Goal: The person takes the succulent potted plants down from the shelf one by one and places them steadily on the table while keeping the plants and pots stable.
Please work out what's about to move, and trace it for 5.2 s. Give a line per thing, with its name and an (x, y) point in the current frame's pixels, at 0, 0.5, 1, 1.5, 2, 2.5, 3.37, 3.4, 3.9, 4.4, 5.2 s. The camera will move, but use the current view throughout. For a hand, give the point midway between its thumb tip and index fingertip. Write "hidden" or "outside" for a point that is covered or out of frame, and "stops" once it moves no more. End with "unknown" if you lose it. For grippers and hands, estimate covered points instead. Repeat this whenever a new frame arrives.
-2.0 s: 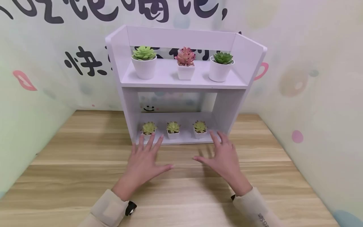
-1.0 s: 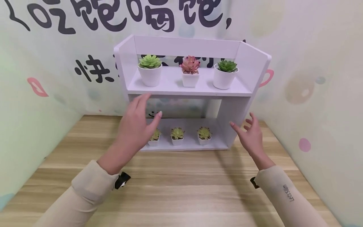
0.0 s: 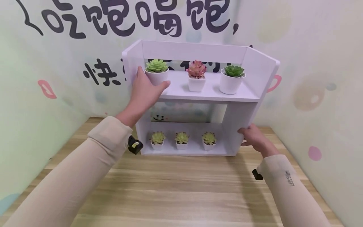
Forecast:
light green succulent in round white pot: (157, 73) (158, 73) (159, 74) (154, 86) (148, 126) (150, 148) (158, 160) (158, 160) (159, 161) stops
left hand: (155, 73) (160, 75) (162, 75) (160, 89) (153, 128) (153, 149) (160, 160) (160, 161) (161, 162) (161, 158) (169, 125)

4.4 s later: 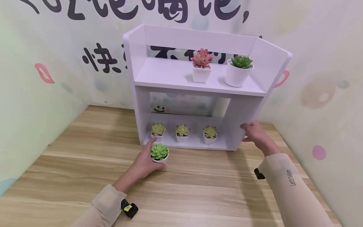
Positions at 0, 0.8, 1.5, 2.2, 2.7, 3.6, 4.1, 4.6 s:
pink succulent in square white pot: (201, 66) (201, 66) (201, 66) (202, 64) (202, 65) (202, 80) (195, 110) (196, 131)
left hand: (161, 150) (171, 117) (187, 76) (203, 71) (203, 72) (205, 85) (199, 113) (199, 134)

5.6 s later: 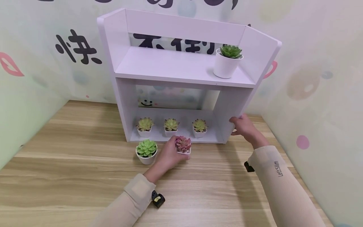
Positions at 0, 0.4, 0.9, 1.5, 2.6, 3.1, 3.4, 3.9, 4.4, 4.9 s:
dark green succulent in round white pot: (227, 62) (227, 62) (227, 62) (227, 62) (227, 62) (230, 60) (231, 61) (230, 74) (217, 111) (215, 131)
left hand: (185, 148) (184, 150) (184, 149) (189, 128) (224, 62) (226, 56) (228, 60) (229, 74) (218, 111) (214, 131)

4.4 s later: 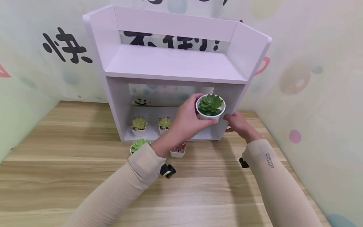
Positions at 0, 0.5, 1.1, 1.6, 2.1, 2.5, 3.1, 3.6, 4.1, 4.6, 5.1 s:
dark green succulent in round white pot: (210, 108) (209, 128) (210, 140) (209, 146) stops
yellow-green succulent in small square pot: (138, 126) (138, 126) (138, 126) (138, 126) (138, 126) (138, 126) (138, 126) (138, 126) (141, 125) (143, 121) (142, 118)
left hand: (210, 108) (207, 128) (208, 140) (206, 145) (205, 144) (207, 136) (167, 113) (142, 120) (143, 125) (145, 120) (146, 115)

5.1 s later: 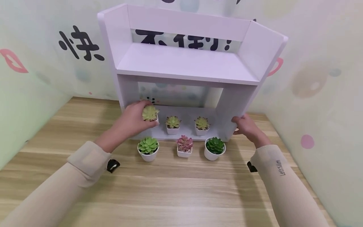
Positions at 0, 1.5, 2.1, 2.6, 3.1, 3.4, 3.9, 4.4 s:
yellow-green succulent in small square pot: (150, 116) (148, 169) (149, 161) stops
left hand: (154, 114) (154, 170) (155, 160) (156, 157) (161, 137) (170, 123) (176, 121) (175, 121)

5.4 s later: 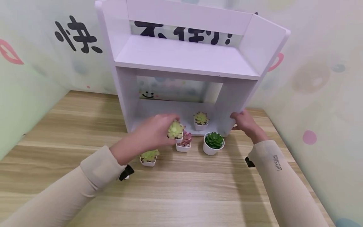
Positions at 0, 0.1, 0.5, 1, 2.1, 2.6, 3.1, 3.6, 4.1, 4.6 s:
yellow-green succulent in small square pot: (175, 132) (175, 137) (181, 151) (183, 160) stops
yellow-green succulent in small square pot: (201, 121) (201, 121) (201, 121) (201, 121) (201, 121) (201, 121) (202, 121) (202, 121) (204, 121) (209, 114)
left hand: (177, 131) (178, 135) (182, 151) (185, 161) (189, 153) (198, 127) (200, 120) (199, 124) (201, 125) (206, 119)

